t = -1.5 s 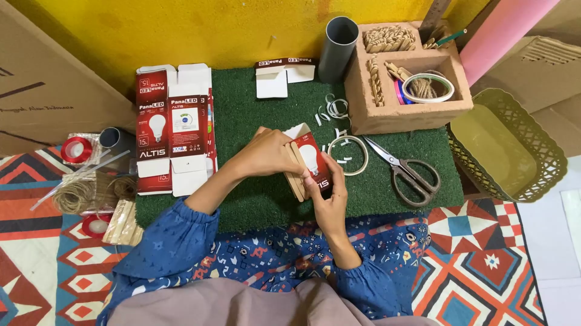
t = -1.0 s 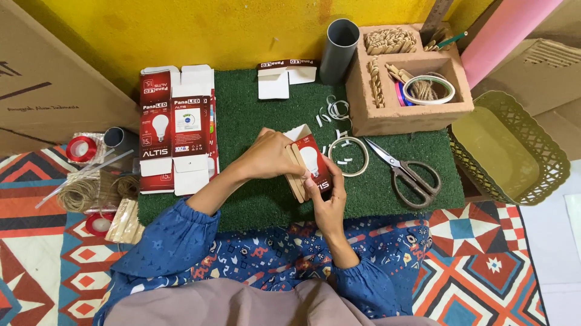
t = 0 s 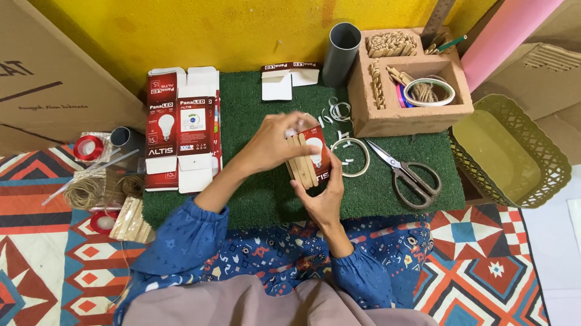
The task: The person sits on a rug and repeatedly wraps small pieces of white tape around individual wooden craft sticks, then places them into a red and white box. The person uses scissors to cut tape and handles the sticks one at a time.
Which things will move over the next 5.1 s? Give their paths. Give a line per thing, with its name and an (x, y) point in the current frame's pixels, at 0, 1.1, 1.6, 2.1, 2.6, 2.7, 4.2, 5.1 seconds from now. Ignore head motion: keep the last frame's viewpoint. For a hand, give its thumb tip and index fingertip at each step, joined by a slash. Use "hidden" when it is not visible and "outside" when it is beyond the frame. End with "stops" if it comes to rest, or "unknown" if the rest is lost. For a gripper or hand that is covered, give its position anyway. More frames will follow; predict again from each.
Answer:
red and white bulb box with craft sticks attached: (308, 158) (302, 153) (299, 151) (299, 149) (299, 152) (299, 152) (294, 140) (294, 143)
left hand: (320, 151)/(313, 124) (299, 169)/(288, 107) (302, 183)/(280, 105) (304, 179)/(279, 105) (310, 191)/(278, 122) (310, 191)/(279, 123) (300, 173)/(278, 120) (301, 180)/(279, 122)
right hand: (289, 182)/(324, 148) (306, 144)/(302, 133) (304, 139)/(301, 132) (304, 135)/(301, 133) (301, 129)/(297, 127) (301, 129)/(297, 127) (297, 152)/(296, 142) (299, 173)/(322, 105)

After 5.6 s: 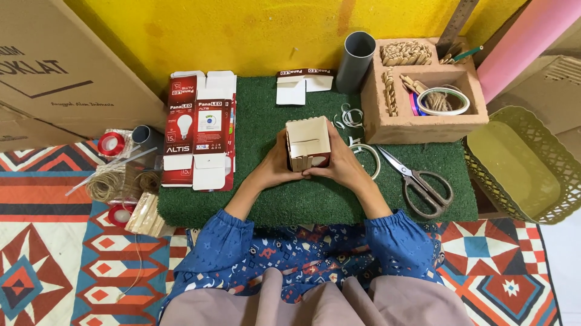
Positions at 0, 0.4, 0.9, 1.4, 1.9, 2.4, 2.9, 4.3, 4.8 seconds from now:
red and white bulb box with craft sticks attached: (308, 145) (305, 145) (299, 146) (297, 145) (298, 144) (301, 147) (299, 152) (309, 152) (309, 152)
left hand: (312, 177)/(296, 128) (309, 184)/(295, 128) (309, 179)/(296, 131) (307, 180)/(297, 130) (306, 177)/(298, 131) (311, 181)/(292, 122) (309, 180)/(291, 134) (288, 140)/(281, 123) (345, 159)/(349, 154)
right hand: (303, 176)/(324, 115) (301, 179)/(328, 115) (300, 169)/(305, 163) (306, 169)/(305, 160) (306, 168)/(305, 159) (324, 155)/(331, 131) (306, 169)/(319, 129) (355, 150)/(360, 138) (361, 186)/(361, 176)

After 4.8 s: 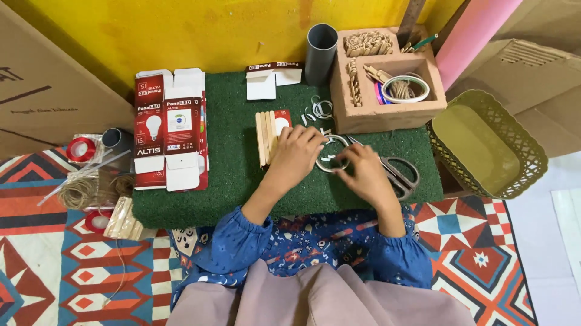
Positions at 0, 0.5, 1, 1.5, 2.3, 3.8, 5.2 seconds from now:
thin white tape roll: (331, 153) (332, 149) (322, 163) (319, 176) (321, 185) (335, 178) (343, 169)
left hand: (320, 146)/(324, 140) (328, 150)/(336, 135) (304, 151)/(314, 159) (327, 178)/(319, 173) (320, 183)/(317, 180) (328, 179)/(326, 180) (343, 165)/(339, 161)
right hand: (338, 171)/(338, 162) (345, 160)/(342, 155) (342, 172)/(337, 167) (329, 177)/(326, 173) (328, 184)/(324, 182) (343, 188)/(340, 186) (345, 163)/(342, 163)

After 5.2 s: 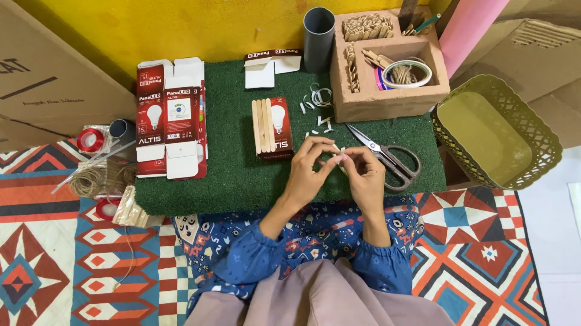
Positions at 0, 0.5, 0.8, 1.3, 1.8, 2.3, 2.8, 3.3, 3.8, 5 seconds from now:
thin white tape roll: (341, 160) (342, 166) (342, 170) (334, 174) (329, 175) (328, 176) (327, 175) (328, 143) (339, 141) (341, 147)
scissors: (385, 156) (385, 156) (385, 156) (386, 156) (391, 180) (389, 180) (387, 179) (399, 157) (397, 146) (402, 155)
small piece of white tape: hidden hidden hidden hidden hidden hidden hidden (345, 135) (363, 138) (368, 45)
left hand: (342, 156)/(338, 153) (339, 149)/(341, 150) (341, 150)/(343, 150) (338, 152)/(340, 152) (333, 154)/(334, 153) (334, 154)/(336, 153) (337, 153)/(339, 152) (344, 136)/(344, 135) (364, 137)/(360, 129) (366, 49)/(367, 50)
right hand: (345, 155)/(341, 155) (340, 159)/(342, 154) (342, 161)/(346, 156) (390, 176)/(396, 156) (398, 198)/(399, 177) (394, 202)/(397, 176) (390, 192)/(392, 173) (399, 178)/(412, 159) (399, 144)/(406, 138) (402, 33)/(406, 28)

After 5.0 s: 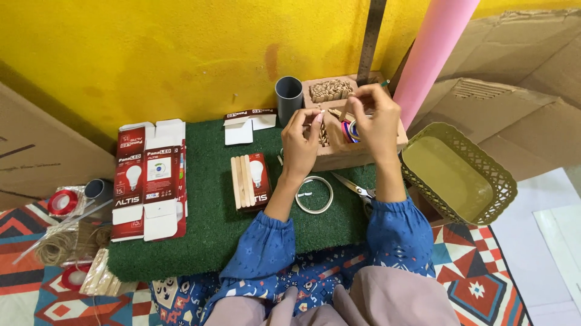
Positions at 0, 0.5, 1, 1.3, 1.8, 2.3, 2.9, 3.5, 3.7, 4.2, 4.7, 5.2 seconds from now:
single wooden craft stick: (345, 110) (288, 198) (273, 211) (265, 214) (262, 214) (257, 216) (255, 219) (255, 219) (255, 217) (262, 212) stops
small piece of white tape: (322, 111) (251, 190) (247, 227) (257, 226) (261, 226) (259, 230) (258, 225) (257, 217) (258, 215) (262, 220) stops
left hand: (320, 115)/(322, 115) (250, 193)/(253, 188) (245, 227)/(248, 221) (257, 226)/(258, 220) (259, 229)/(258, 224) (264, 232)/(257, 224) (256, 231)/(256, 225) (257, 230)/(247, 216) (262, 230)/(245, 213) (264, 228)/(260, 223) stops
right hand: (350, 100)/(353, 97) (289, 175)/(281, 168) (275, 194)/(269, 184) (275, 195)/(274, 188) (271, 226)/(267, 224) (268, 232)/(266, 230) (266, 223)/(266, 218) (262, 213)/(265, 211) (264, 209)/(268, 207) (268, 212)/(270, 204) (265, 215)/(268, 203) (265, 217)/(264, 202)

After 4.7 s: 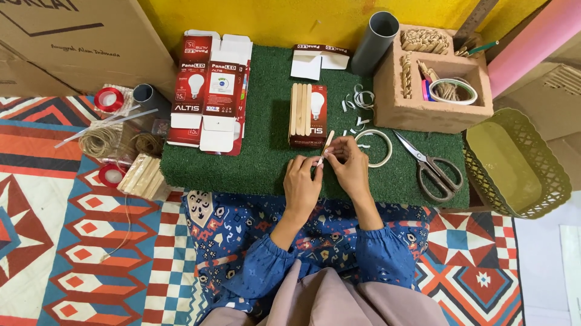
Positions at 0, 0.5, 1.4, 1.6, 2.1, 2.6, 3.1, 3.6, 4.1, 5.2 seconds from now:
single wooden craft stick: (324, 151) (325, 151) (328, 148) (328, 147) (327, 149) (325, 152) (331, 150) (360, 140) (375, 143) (379, 152)
small piece of white tape: (321, 159) (322, 160) (325, 155) (326, 155) (325, 156) (323, 158) (327, 154) (351, 151) (361, 157) (365, 165)
left hand: (320, 167)/(319, 161) (320, 169)/(320, 161) (323, 167)/(322, 164) (323, 166)/(324, 163) (323, 167)/(323, 164) (321, 168)/(319, 161) (320, 168)/(318, 163) (346, 161)/(349, 158) (348, 165)/(353, 165) (350, 181)/(358, 175)
right hand: (326, 155)/(333, 143) (326, 157)/(331, 141) (332, 153)/(338, 128) (329, 153)/(335, 127) (330, 154)/(335, 120) (329, 149)/(340, 123) (341, 148)/(348, 128) (364, 149)/(375, 132) (361, 159)/(362, 163) (361, 171)/(365, 171)

